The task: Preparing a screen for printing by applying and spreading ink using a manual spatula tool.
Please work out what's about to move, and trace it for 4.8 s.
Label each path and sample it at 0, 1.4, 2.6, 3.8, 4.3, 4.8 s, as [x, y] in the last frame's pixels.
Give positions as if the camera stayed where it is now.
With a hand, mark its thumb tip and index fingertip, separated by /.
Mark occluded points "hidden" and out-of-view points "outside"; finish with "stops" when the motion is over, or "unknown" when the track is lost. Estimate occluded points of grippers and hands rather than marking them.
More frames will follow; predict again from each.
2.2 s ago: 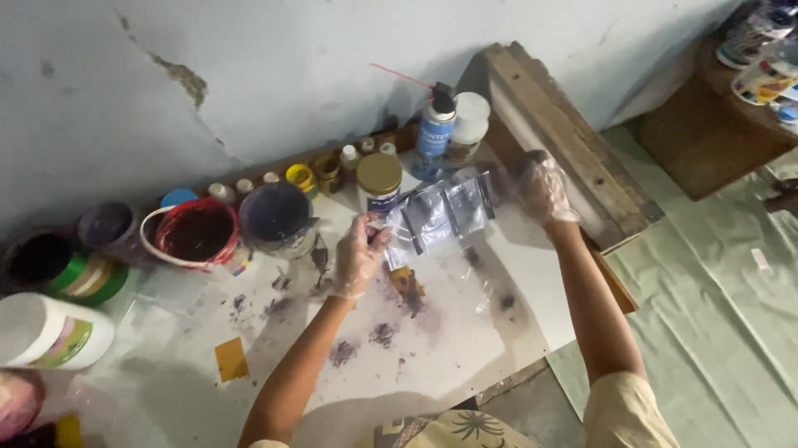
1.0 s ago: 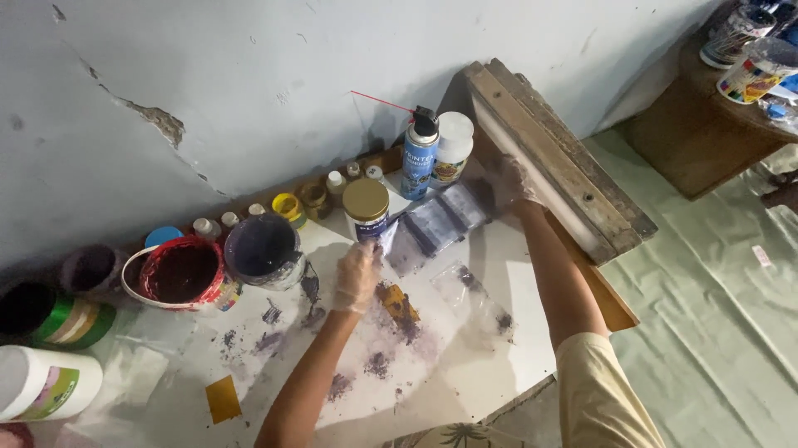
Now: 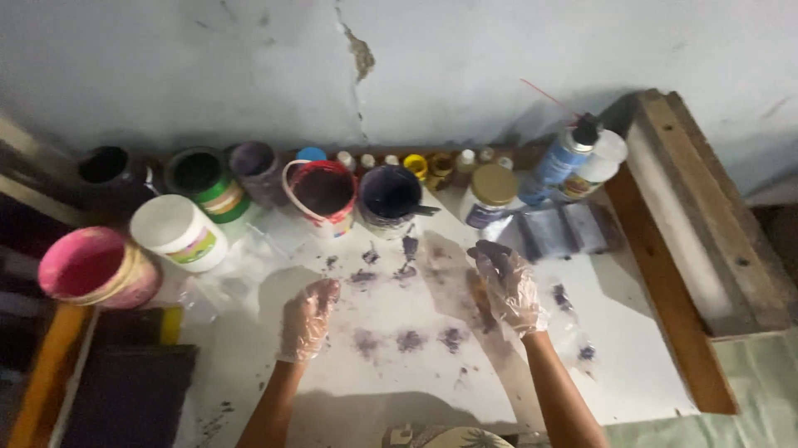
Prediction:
left hand: [335, 291]/[329, 287] [341, 299]/[359, 289] [265, 322]/[286, 276] [272, 317]/[298, 266] [264, 343]/[287, 290] [426, 383]/[414, 337]
right hand: [476, 254]/[480, 247] [400, 287]/[399, 276] [347, 365]/[345, 366] [333, 413]/[328, 395] [399, 329]/[373, 304] [467, 283]/[429, 256]

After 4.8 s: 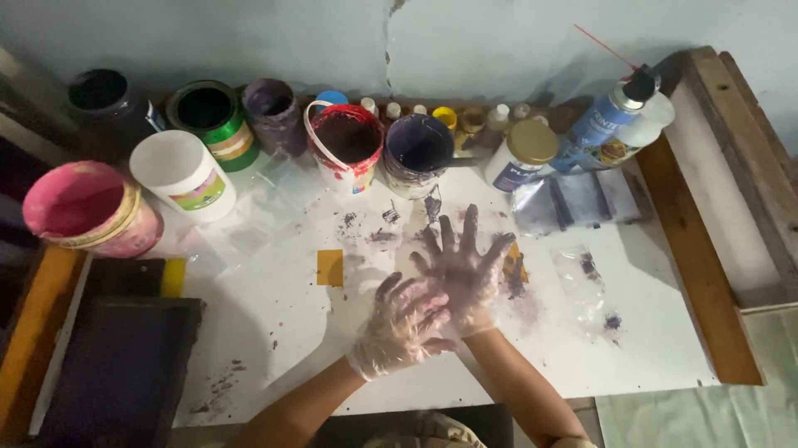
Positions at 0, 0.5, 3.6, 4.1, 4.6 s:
clear plastic sheet: hidden hidden hidden [284, 200] [269, 209]
left hand: [462, 343]/[454, 294] [450, 336]/[447, 328] [293, 178]/[292, 175] [298, 180]/[295, 184] [303, 196]/[297, 194]
right hand: [509, 240]/[473, 208] [500, 249]/[474, 211] [495, 235]/[458, 236] [491, 236]/[453, 239] [385, 229]/[395, 198]

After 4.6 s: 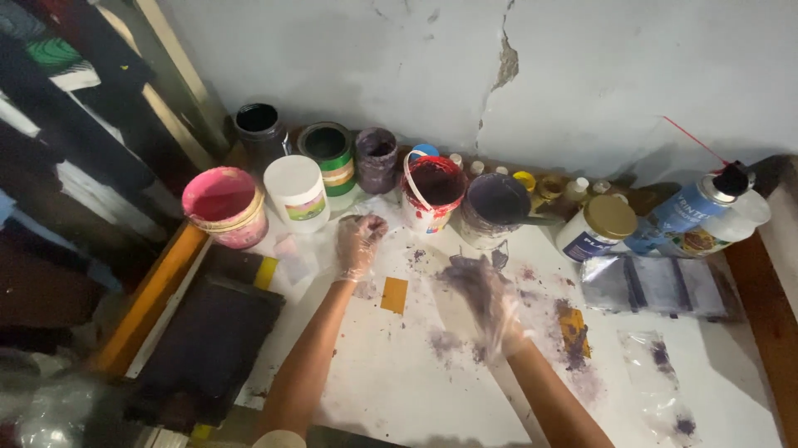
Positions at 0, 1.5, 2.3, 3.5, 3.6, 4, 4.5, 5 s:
clear plastic sheet: [358, 231] [240, 240] [164, 255] [110, 316] [172, 303] [415, 314] [498, 338] [468, 324]
left hand: [388, 226]/[384, 224] [231, 222]/[225, 217] [121, 262]/[101, 264] [202, 312]/[66, 310] [209, 303]/[151, 293] [458, 315]/[472, 303] [532, 356]/[521, 302] [410, 266]/[425, 262]
right hand: [462, 266]/[476, 240] [430, 241]/[434, 229] [430, 245]/[433, 247] [328, 264]/[327, 258] [344, 242]/[343, 232] [492, 279]/[490, 274] [542, 314]/[518, 317] [514, 324]/[518, 304]

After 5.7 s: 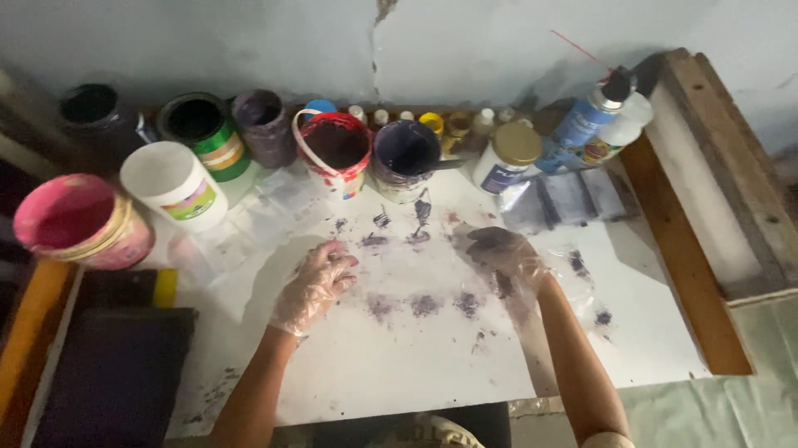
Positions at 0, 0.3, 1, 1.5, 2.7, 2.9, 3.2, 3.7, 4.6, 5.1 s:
small ink-stained screen frame: [118, 377] [118, 377] [118, 377] [118, 377] [173, 346] [247, 306] [396, 268] [464, 267] [494, 267] [475, 266]
small ink-covered squeegee card: hidden hidden hidden hidden [160, 434] [247, 386] [403, 328] [481, 317] [513, 314] [494, 308]
left hand: [355, 280]/[349, 250] [351, 276]/[348, 254] [329, 271]/[335, 249] [229, 319]/[217, 323] [99, 380]/[88, 373] [201, 330]/[184, 328] [363, 282]/[353, 271] [436, 284]/[428, 274] [406, 287]/[402, 273] [406, 284]/[402, 271]
right hand: [471, 241]/[471, 222] [482, 238]/[487, 223] [479, 251]/[478, 239] [322, 321]/[322, 310] [220, 360]/[222, 350] [279, 313]/[290, 308] [423, 275]/[429, 277] [503, 267]/[509, 263] [511, 272]/[529, 264] [543, 246]/[549, 256]

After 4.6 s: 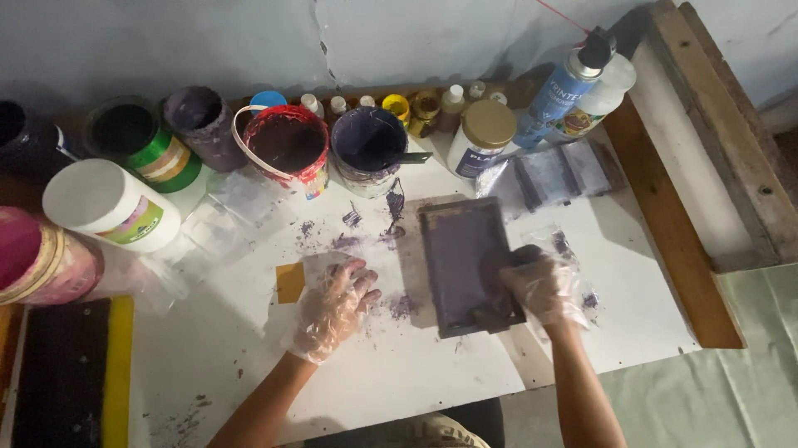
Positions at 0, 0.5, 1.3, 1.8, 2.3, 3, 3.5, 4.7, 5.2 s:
small ink-stained screen frame: [471, 266] [451, 265] [440, 270] stops
ink-covered spatula: [409, 158] [409, 158] [409, 158] [403, 159] [414, 174] [455, 192] [493, 251] [470, 298] [456, 303]
small ink-covered squeegee card: [493, 317] [473, 311] [463, 316] [463, 316] [463, 316] [463, 316] hidden hidden hidden
left hand: [378, 299]/[374, 282] [379, 294]/[374, 279] [376, 316]/[381, 275] [414, 341]/[413, 298] [412, 336]/[412, 298] stops
right hand: [490, 271]/[508, 259] [522, 239]/[529, 249] [489, 250]/[486, 245] [391, 158]/[411, 140] [456, 178]/[443, 176] [497, 251]/[504, 212] [555, 267]/[538, 255] [508, 329]/[498, 311] [507, 347]/[492, 336]

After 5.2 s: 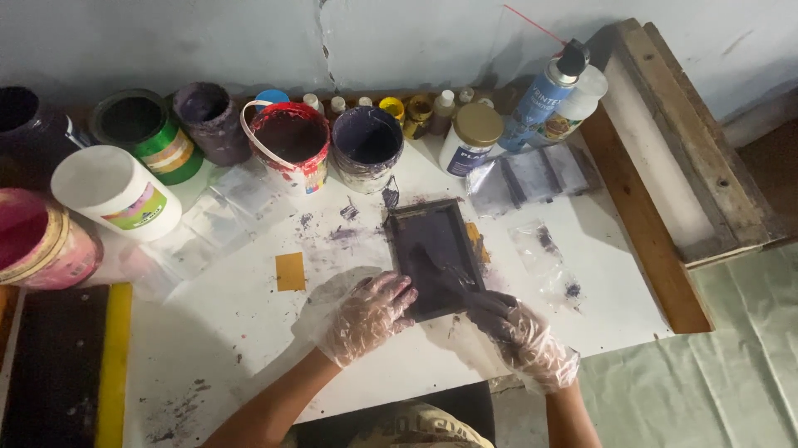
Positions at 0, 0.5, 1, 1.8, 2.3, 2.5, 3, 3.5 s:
ink-covered spatula: [456, 284] [459, 280] [487, 272] [411, 147] [404, 154] stops
small ink-covered squeegee card: hidden hidden hidden hidden [467, 300] [466, 292] [447, 216] [443, 250]
right hand: [504, 325]/[490, 314] [471, 323]/[455, 305] [540, 295]/[513, 288] [467, 171]/[459, 175] [464, 310]/[457, 297] [459, 292]/[451, 288] [444, 216]/[439, 208] [458, 255]/[457, 253]

